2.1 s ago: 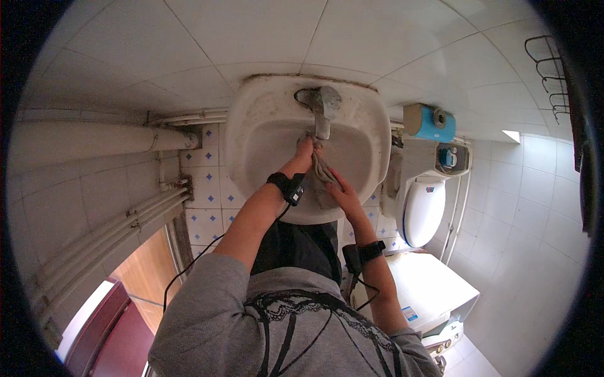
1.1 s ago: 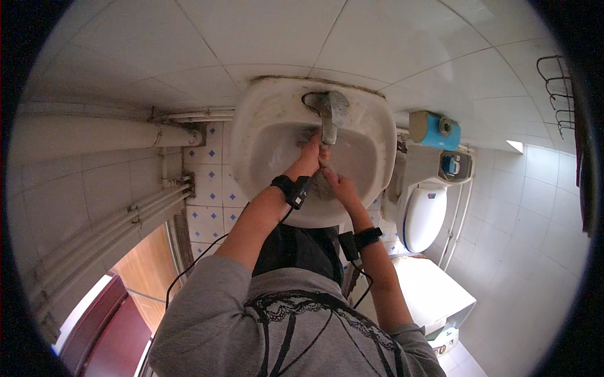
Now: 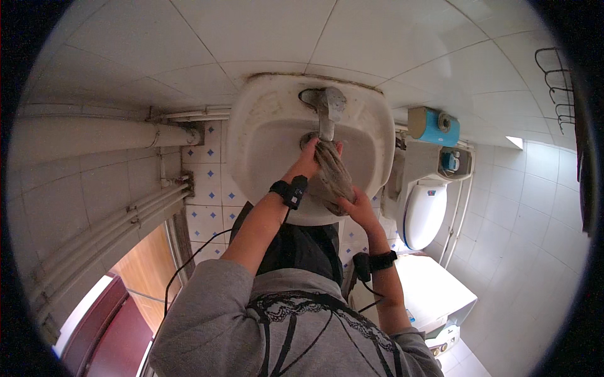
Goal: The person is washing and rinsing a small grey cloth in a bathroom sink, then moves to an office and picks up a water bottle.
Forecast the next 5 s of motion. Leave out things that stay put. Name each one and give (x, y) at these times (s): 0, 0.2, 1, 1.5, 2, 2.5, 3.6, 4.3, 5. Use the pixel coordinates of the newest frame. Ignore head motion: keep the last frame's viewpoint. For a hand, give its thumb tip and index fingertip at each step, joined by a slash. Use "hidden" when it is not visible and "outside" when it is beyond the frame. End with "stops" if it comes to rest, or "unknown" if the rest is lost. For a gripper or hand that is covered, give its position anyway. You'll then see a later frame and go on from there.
small grey cloth: (332, 175) (332, 177) (338, 184) (340, 191) (343, 194) (349, 194) (359, 180) (309, 164) (296, 153)
left hand: (313, 134)/(326, 138) (313, 133)/(329, 135) (318, 131)/(326, 137) (311, 135)/(316, 142) (309, 133)/(312, 140) (309, 126)/(313, 133) (314, 135)/(322, 140) (304, 152)/(304, 155) (267, 154)/(260, 153)
right hand: (335, 196)/(335, 184) (338, 197)/(339, 184) (348, 210)/(348, 200) (351, 216)/(352, 207) (358, 222)/(357, 211) (370, 224)/(370, 214) (379, 201)/(378, 191) (323, 155)/(314, 156) (324, 132)/(321, 134)

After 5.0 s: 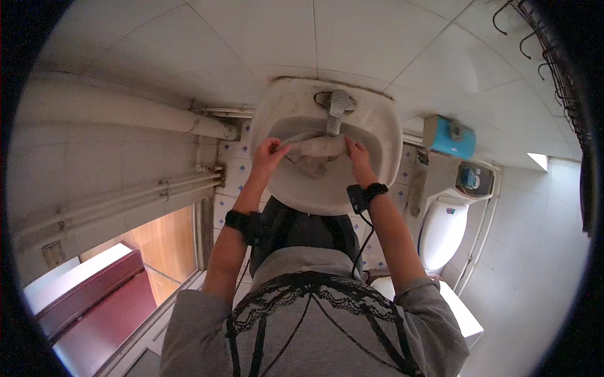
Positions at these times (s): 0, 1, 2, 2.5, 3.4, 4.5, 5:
small grey cloth: (316, 151) (299, 146) (325, 131) (325, 113) (332, 129) (326, 152) (319, 157)
left hand: (287, 144)/(282, 143) (287, 138)/(283, 130) (271, 121)/(271, 103) (260, 71)/(256, 63) (265, 97)/(261, 90) (295, 142)/(291, 136) (300, 161)/(299, 143)
right hand: (346, 138)/(345, 140) (322, 141)/(321, 127) (391, 124)/(390, 113) (419, 116)/(421, 102) (409, 126)/(407, 115) (368, 152)/(370, 146) (332, 168)/(339, 147)

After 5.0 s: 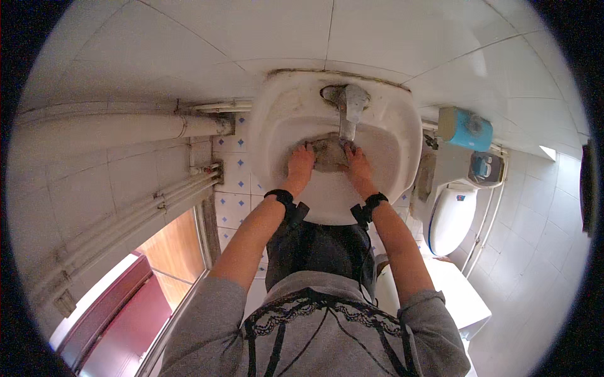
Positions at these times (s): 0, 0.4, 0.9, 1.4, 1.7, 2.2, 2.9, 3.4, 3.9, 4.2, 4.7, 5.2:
small grey cloth: (328, 154) (340, 144) (338, 149) (342, 158) (342, 151) (339, 157) (338, 142) (337, 153) (348, 162) (353, 156) (361, 153) (366, 155)
left hand: (308, 158)/(305, 139) (334, 144)/(325, 130) (323, 128)/(317, 123) (334, 166)/(318, 153) (342, 146)/(332, 127) (346, 153)/(332, 143) (347, 147)/(329, 139) (340, 154)/(327, 140) (339, 147)/(339, 151) (336, 140)/(331, 138) (330, 141)/(336, 139) (328, 125)/(338, 127)
right hand: (343, 164)/(350, 142) (362, 150)/(361, 141) (357, 141)/(343, 140) (361, 143)/(355, 143) (359, 140)/(345, 140) (352, 137)/(348, 131) (352, 131)/(343, 128) (352, 140)/(345, 135) (361, 153)/(379, 141) (378, 147)/(367, 141) (380, 160)/(376, 146) (391, 178)/(394, 166)

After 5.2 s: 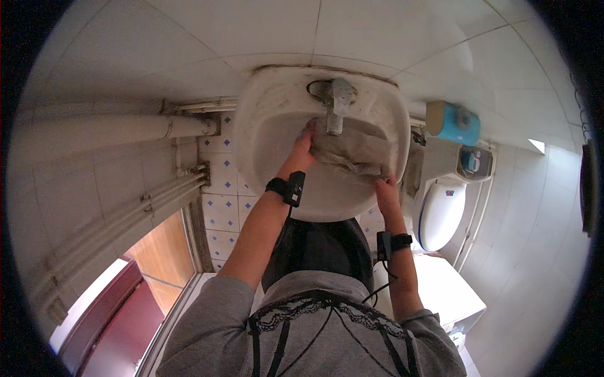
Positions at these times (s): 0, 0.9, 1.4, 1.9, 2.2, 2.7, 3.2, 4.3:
small grey cloth: (351, 151) (337, 155) (336, 141) (328, 146) (335, 153) (331, 142) (320, 137) (337, 148)
left hand: (312, 122)/(323, 124) (328, 137)/(313, 128) (323, 136)/(313, 123) (328, 141)/(309, 136) (331, 130)/(328, 128) (328, 133)/(313, 131) (328, 139)/(307, 128) (338, 135)/(327, 126)
right hand: (378, 173)/(381, 161) (353, 140)/(344, 139) (355, 140)/(354, 141) (334, 140)/(335, 141) (348, 129)/(332, 130) (346, 130)/(332, 128) (346, 127)/(330, 122) (350, 130)/(342, 126)

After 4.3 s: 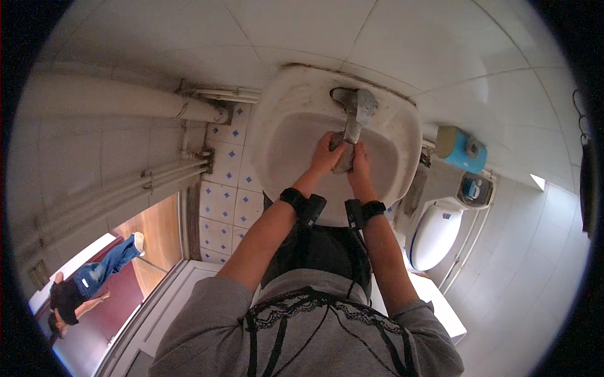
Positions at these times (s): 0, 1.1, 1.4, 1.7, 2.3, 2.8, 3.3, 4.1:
small grey cloth: (344, 155) (341, 148) (340, 151) (324, 149) (302, 153) (325, 156) (347, 153) (401, 150)
left hand: (348, 141)/(338, 132) (349, 148)/(339, 133) (339, 162)/(333, 132) (310, 166)/(309, 143) (290, 149)/(282, 145) (316, 139)/(296, 134) (298, 127)/(288, 112) (261, 123)/(262, 120)
right hand: (360, 139)/(352, 134) (354, 137)/(343, 134) (364, 132)/(346, 131) (346, 134)/(336, 134) (315, 136)/(312, 127) (337, 155)/(333, 144) (403, 162)/(403, 139) (485, 160)/(478, 142)

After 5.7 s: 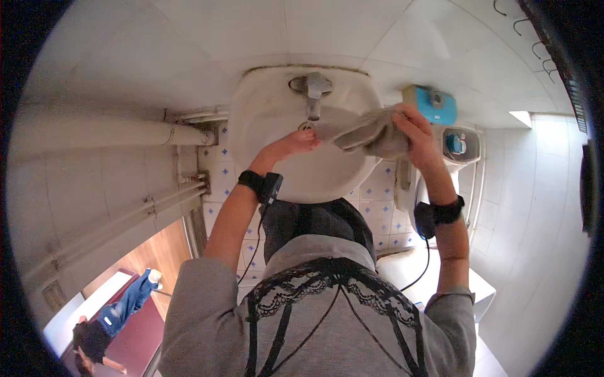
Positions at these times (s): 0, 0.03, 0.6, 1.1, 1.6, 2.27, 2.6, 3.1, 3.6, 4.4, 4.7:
small grey cloth: (370, 133) (364, 132) (318, 142) (320, 121) (318, 141) (308, 140) (304, 141) (298, 141) (313, 143) (311, 140) (316, 138)
left hand: (313, 139)/(319, 138) (315, 138)/(319, 136) (279, 137)/(285, 132) (279, 120)/(274, 116) (256, 125)/(253, 112) (288, 145)/(275, 130) (280, 141)/(267, 132) (285, 139)/(271, 130) (306, 126)/(305, 124) (308, 117)/(299, 117) (319, 131)/(306, 125)
right hand: (404, 116)/(397, 105) (398, 114)/(390, 105) (358, 115)/(351, 113) (377, 109)/(373, 103) (378, 114)/(374, 109) (343, 139)/(348, 128) (331, 138)/(334, 132) (314, 132)/(326, 123) (320, 133)/(319, 122) (317, 129)/(317, 124) (327, 123)/(321, 124)

